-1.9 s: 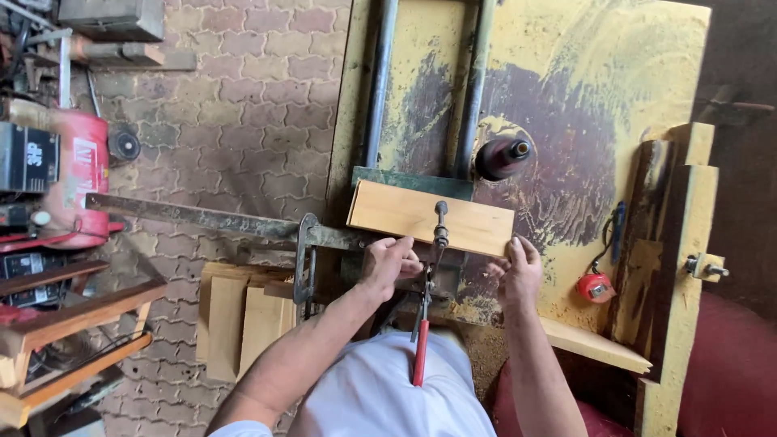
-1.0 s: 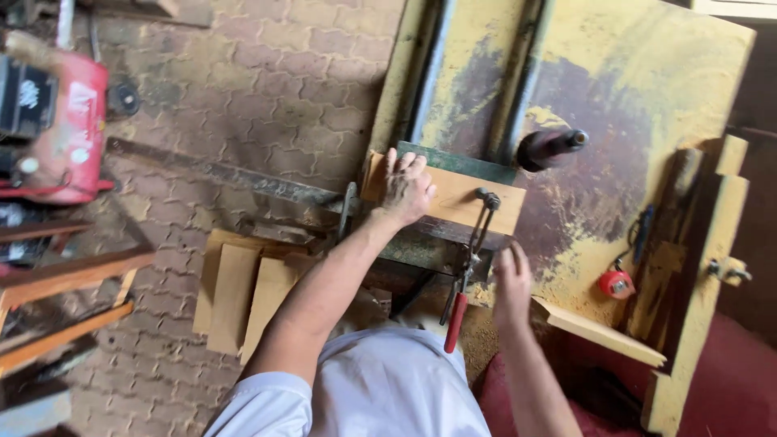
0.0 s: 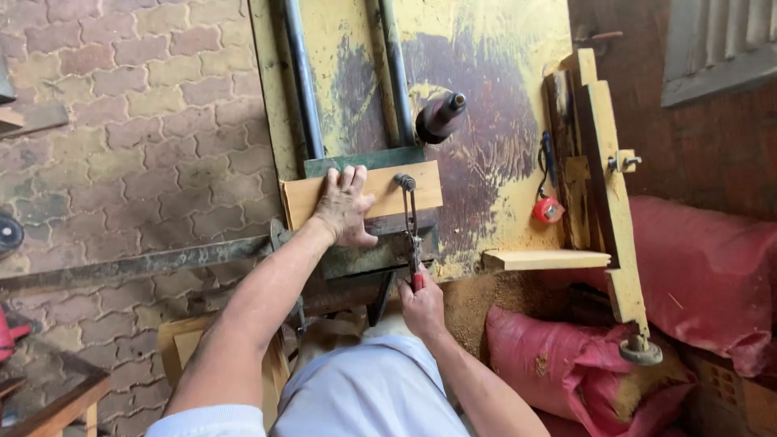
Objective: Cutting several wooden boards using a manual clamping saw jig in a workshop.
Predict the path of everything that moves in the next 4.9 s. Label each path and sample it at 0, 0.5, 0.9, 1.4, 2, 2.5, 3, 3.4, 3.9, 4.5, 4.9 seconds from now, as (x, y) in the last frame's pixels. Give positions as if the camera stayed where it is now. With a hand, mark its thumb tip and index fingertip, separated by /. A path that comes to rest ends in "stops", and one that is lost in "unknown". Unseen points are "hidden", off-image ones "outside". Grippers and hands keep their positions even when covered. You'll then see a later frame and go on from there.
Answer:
light wooden board: (362, 195) (349, 166) (347, 159) (348, 156) (345, 153) (344, 151) (341, 149) (339, 149) (338, 146) (335, 142) (335, 139)
green sliding jig carriage with fence bar: (374, 227) (367, 195) (364, 185) (363, 182) (360, 181) (357, 181) (355, 178) (352, 179) (352, 176) stops
red-handled toggle clamp: (414, 249) (409, 209) (405, 196) (404, 196) (399, 199) stops
left hand: (372, 236)/(360, 199) (360, 213)/(351, 174) (359, 209)/(347, 168) (357, 207)/(345, 165) (355, 204)/(339, 166) (354, 201)/(340, 164) (352, 199)/(336, 163) (352, 199)/(336, 163) (350, 197)/(334, 161) (350, 196)/(336, 156) (349, 191)/(336, 153)
right hand: (401, 279)/(409, 254) (394, 251)/(397, 227) (396, 249)/(395, 222) (396, 241)/(393, 218) (393, 242)/(387, 228) (392, 240)/(387, 226) (391, 238)/(387, 232) (389, 238)/(385, 225) (389, 234)/(387, 227) (387, 230)/(385, 211) (388, 229)/(384, 212)

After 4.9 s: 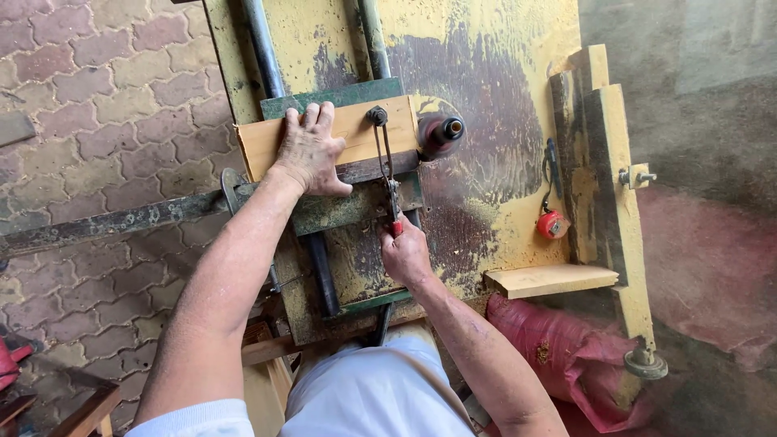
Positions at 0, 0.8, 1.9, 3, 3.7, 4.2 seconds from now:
light wooden board: (328, 138) (319, 112) (221, 131) (250, 371) (204, 387) (204, 387)
light wooden board: hidden hidden hidden (292, 381) (200, 428) outside
green sliding jig carriage with fence bar: (347, 174) (346, 158) (364, 147) (476, 68) (339, 85) (395, 182)
red-handled toggle clamp: (392, 197) (390, 180) (429, 150) (541, 74) (404, 89) (445, 196)
left hand: (345, 192)/(330, 153) (342, 173)/(318, 121) (127, 209)/(121, 227) (251, 403)/(235, 413) (217, 414)/(169, 418) outside/(221, 424)
right hand: (387, 230)/(382, 213) (379, 214)/(388, 206) (423, 202)/(437, 210) (529, 90)/(528, 97) (401, 129)/(413, 137) (430, 239)/(440, 245)

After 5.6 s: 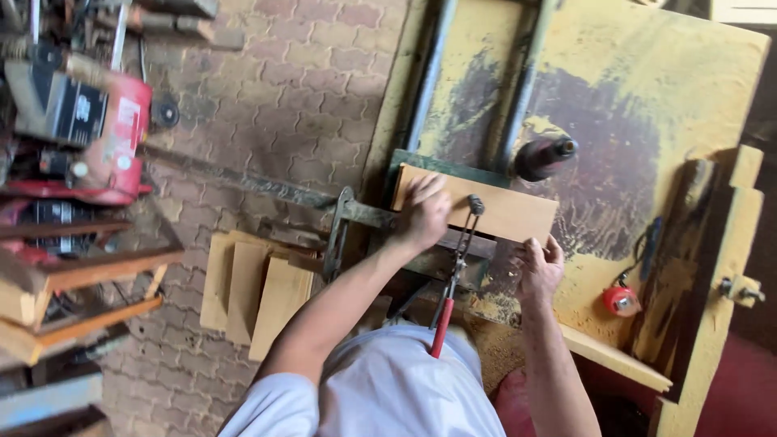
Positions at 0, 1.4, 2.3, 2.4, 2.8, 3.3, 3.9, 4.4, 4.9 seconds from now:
light wooden board: (476, 209) (442, 183) (438, 163) (437, 160) (438, 160) (438, 155) (437, 150) stops
green sliding jig carriage with fence bar: (439, 233) (430, 215) (436, 195) (436, 193) (434, 191) (433, 187) (435, 187) (433, 180) (434, 178)
red-handled toggle clamp: (455, 277) (467, 255) (462, 236) (461, 235) (463, 233) (464, 229) (462, 225) (464, 222) (464, 218)
left hand: (446, 197)/(441, 207) (433, 230)/(421, 188) (419, 209)/(423, 174) (420, 208)/(423, 171) (419, 205)/(423, 169) (418, 200)/(420, 164) (419, 200)/(427, 163) (418, 195)/(422, 160) (418, 194)/(422, 158)
right hand: (532, 241)/(542, 232) (433, 285)/(438, 293) (439, 265)/(440, 262) (439, 262)/(439, 259) (439, 256)/(439, 264) (440, 252)/(437, 261) (440, 248)/(442, 249) stops

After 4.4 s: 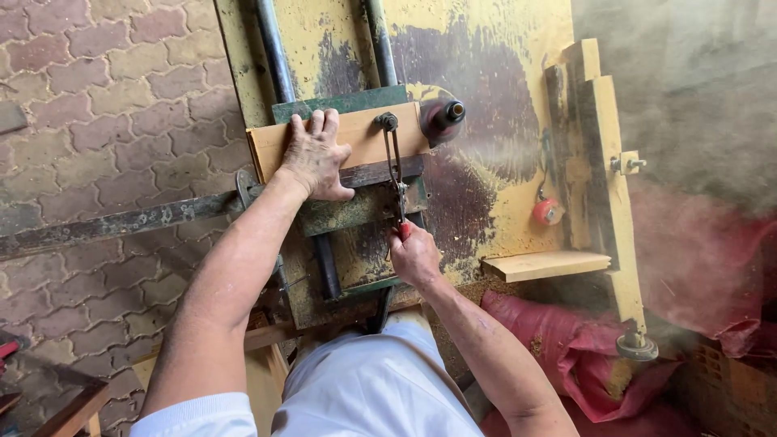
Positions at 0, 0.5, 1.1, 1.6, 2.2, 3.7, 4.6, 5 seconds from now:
light wooden board: (339, 142) (337, 142) (334, 143) (332, 140) (333, 138) (327, 89) outside (206, 385)
green sliding jig carriage with fence bar: (353, 176) (355, 174) (353, 174) (352, 172) (349, 168) (359, 142) (400, 72) (440, 15)
red-handled toggle clamp: (401, 199) (399, 197) (397, 197) (395, 195) (396, 195) (406, 139) (420, 104) (461, 35)
left hand: (346, 197)/(331, 162) (346, 196)/(331, 160) (344, 194)/(329, 160) (344, 192)/(329, 155) (343, 188)/(327, 156) (301, 76)/(253, 86) outside (233, 387)/(218, 401)
right hand: (391, 231)/(391, 235) (391, 229)/(392, 236) (391, 229)/(392, 232) (389, 227)/(389, 228) (390, 221)/(391, 225) (409, 207)/(418, 219) (470, 97)/(473, 96) (507, 43)/(506, 50)

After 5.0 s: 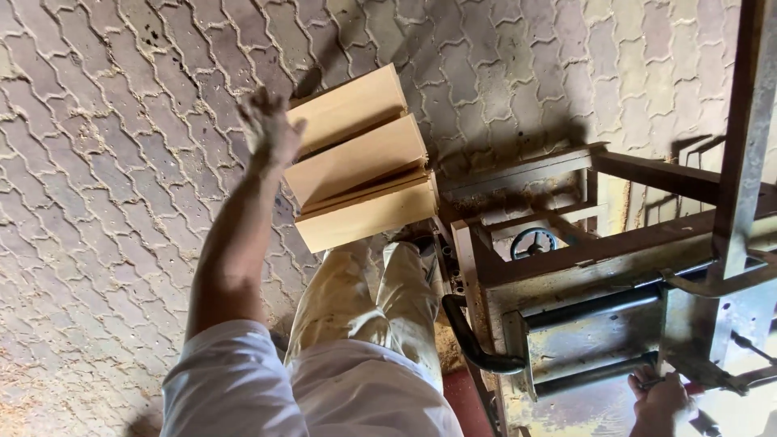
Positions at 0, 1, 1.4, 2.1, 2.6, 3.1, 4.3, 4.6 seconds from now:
light wooden board: (356, 161) (369, 170) (308, 224) (582, 416) outside outside (699, 375) (713, 376)
green sliding jig carriage with fence bar: (716, 328) (704, 340) (701, 309) (631, 349) (615, 364) stops
red-handled toggle clamp: (726, 381) (715, 389) (707, 355) (613, 379) outside stops
left hand: (309, 128)/(285, 108) (373, 190)/(366, 160) (311, 220)/(289, 185) (486, 314)/(498, 275) (644, 405)/(644, 368) outside/(597, 433) (586, 309)/(600, 299) (602, 317)/(609, 314)
right hand: (675, 370)/(663, 365) (681, 379)/(669, 377) (676, 344)/(669, 352) (545, 359)/(541, 363) outside outside outside/(584, 431) (591, 391)/(596, 381)

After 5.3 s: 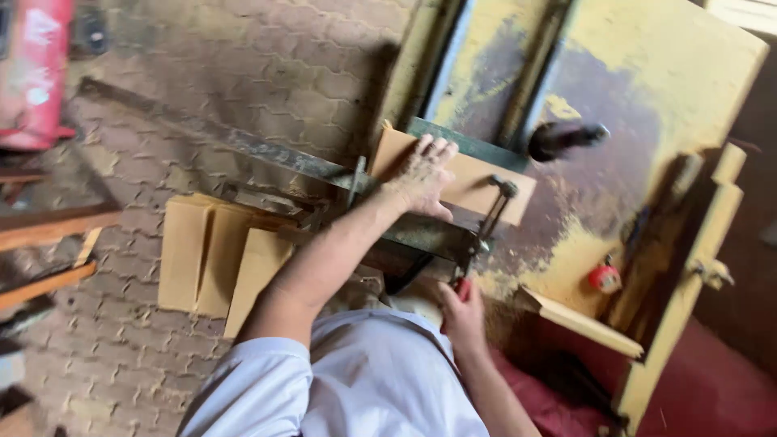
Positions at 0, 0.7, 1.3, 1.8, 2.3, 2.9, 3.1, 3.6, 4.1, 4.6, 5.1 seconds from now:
light wooden board: (453, 176) (451, 176) (452, 167) (451, 159) (452, 157) (459, 160) (457, 156) (450, 152) (446, 142) (449, 136) (448, 134)
green sliding jig carriage with fence bar: (439, 209) (447, 214) (454, 201) (458, 196) (459, 195) (452, 194) (448, 191) (447, 187) (456, 186) stops
red-handled toggle clamp: (476, 246) (483, 260) (493, 244) (498, 240) (502, 239) (489, 235) (489, 232) (488, 231) (499, 237) stops
left hand: (450, 221)/(442, 183) (430, 220)/(430, 180) (427, 215)/(431, 175) (427, 207)/(428, 166) (428, 207)/(431, 164) (435, 207)/(439, 161) (432, 205)/(437, 159) (428, 200)/(426, 154) (420, 193)/(429, 152) (421, 188)/(428, 148) (419, 185)/(428, 144)
right hand: (447, 285)/(456, 278) (440, 278)/(443, 271) (445, 278)/(451, 260) (448, 272)/(456, 250) (449, 267)/(459, 243) (452, 273)/(451, 271) (455, 275)/(450, 273) (445, 265)/(445, 257) (446, 254)/(458, 230) (447, 251)/(454, 229) (447, 244)/(458, 225)

